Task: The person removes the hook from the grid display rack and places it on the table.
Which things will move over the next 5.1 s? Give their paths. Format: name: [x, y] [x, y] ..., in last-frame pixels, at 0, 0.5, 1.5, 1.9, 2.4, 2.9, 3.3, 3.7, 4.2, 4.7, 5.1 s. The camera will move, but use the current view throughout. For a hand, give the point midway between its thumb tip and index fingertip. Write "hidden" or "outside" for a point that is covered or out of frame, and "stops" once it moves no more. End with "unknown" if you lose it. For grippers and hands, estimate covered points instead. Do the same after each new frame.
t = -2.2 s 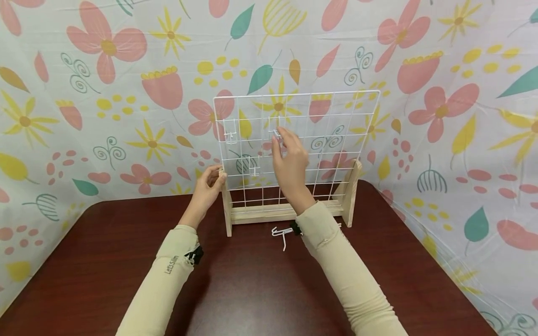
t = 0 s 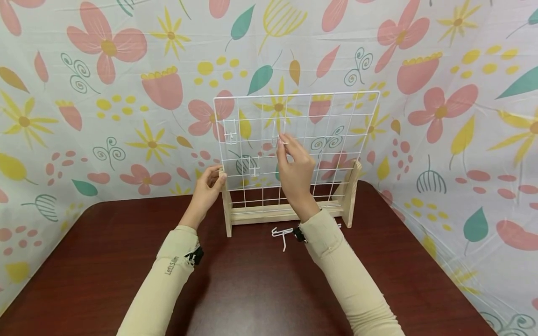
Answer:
white metal hook: [280, 134] [280, 146] [279, 168] [277, 177] [269, 188] [260, 200] [255, 207] [253, 217] [253, 226] [254, 232] [253, 233]
right hand: [288, 138] [289, 149] [289, 171] [287, 179] [280, 190] [270, 203] [265, 213] [265, 222] [265, 231] [265, 236] [264, 238]

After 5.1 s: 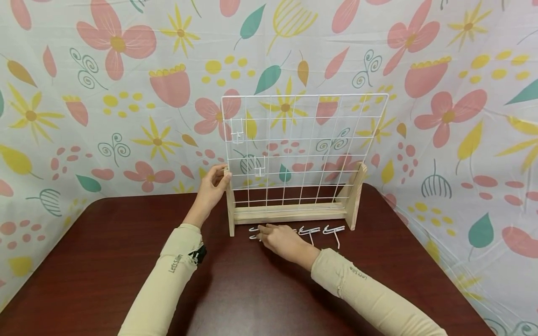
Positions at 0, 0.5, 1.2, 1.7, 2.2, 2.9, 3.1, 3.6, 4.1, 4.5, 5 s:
right hand: [268, 238] [270, 241] [266, 246] [266, 250] [266, 250] [269, 239] [270, 231] [272, 205] [274, 184] [271, 175] [268, 170]

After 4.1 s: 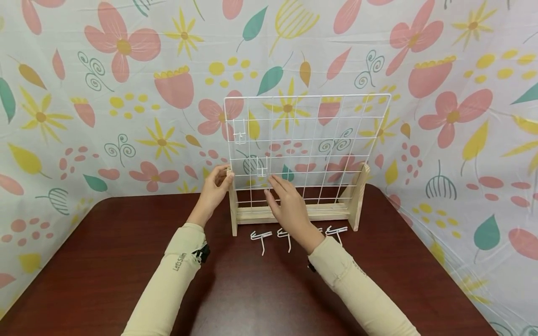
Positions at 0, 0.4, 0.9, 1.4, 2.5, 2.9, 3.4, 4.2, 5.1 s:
white metal hook: [262, 167] [262, 167] [262, 167] [261, 168] [262, 165] [263, 166] [270, 172] [282, 180] [298, 191]
right hand: [275, 184] [272, 175] [270, 170] [269, 170] [270, 167] [271, 167] [279, 171] [294, 183] [311, 197]

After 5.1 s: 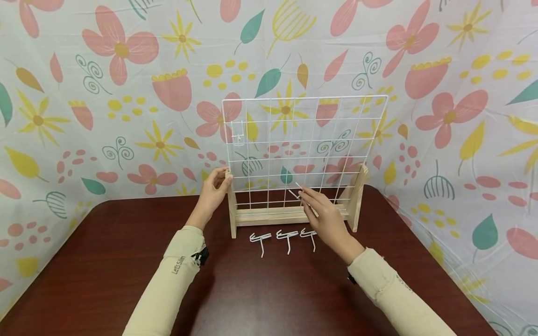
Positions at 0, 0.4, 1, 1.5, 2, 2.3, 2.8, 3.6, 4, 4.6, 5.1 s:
white metal hook: [297, 192] [305, 199] [319, 209] [321, 223] [322, 232] [322, 237] [323, 241] [323, 242] [322, 243] [321, 245] [325, 247]
right hand: [310, 198] [318, 205] [329, 216] [333, 228] [336, 237] [336, 241] [339, 247] [336, 247] [336, 251] stops

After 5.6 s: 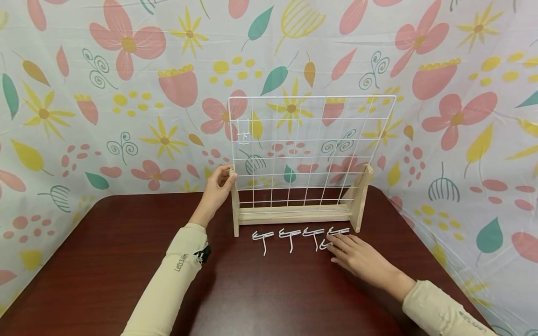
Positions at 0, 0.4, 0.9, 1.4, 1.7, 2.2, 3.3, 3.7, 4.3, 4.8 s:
right hand: [337, 251] [336, 240] [325, 222] [309, 203] [299, 192] [285, 174] [257, 140] [252, 135] [249, 134] [248, 133]

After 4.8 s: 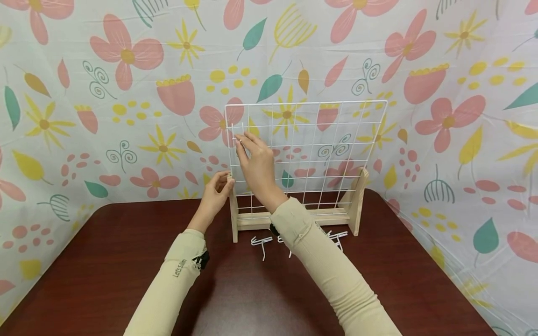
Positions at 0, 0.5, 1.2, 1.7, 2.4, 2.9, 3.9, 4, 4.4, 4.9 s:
white metal hook: [238, 134] [239, 132] [256, 137] [270, 147] [280, 162] [286, 174] [299, 194] [300, 197] [303, 205] [304, 216]
right hand: [245, 138] [246, 135] [265, 141] [278, 151] [290, 171] [298, 182] [310, 202] [311, 204] [314, 215] [314, 225]

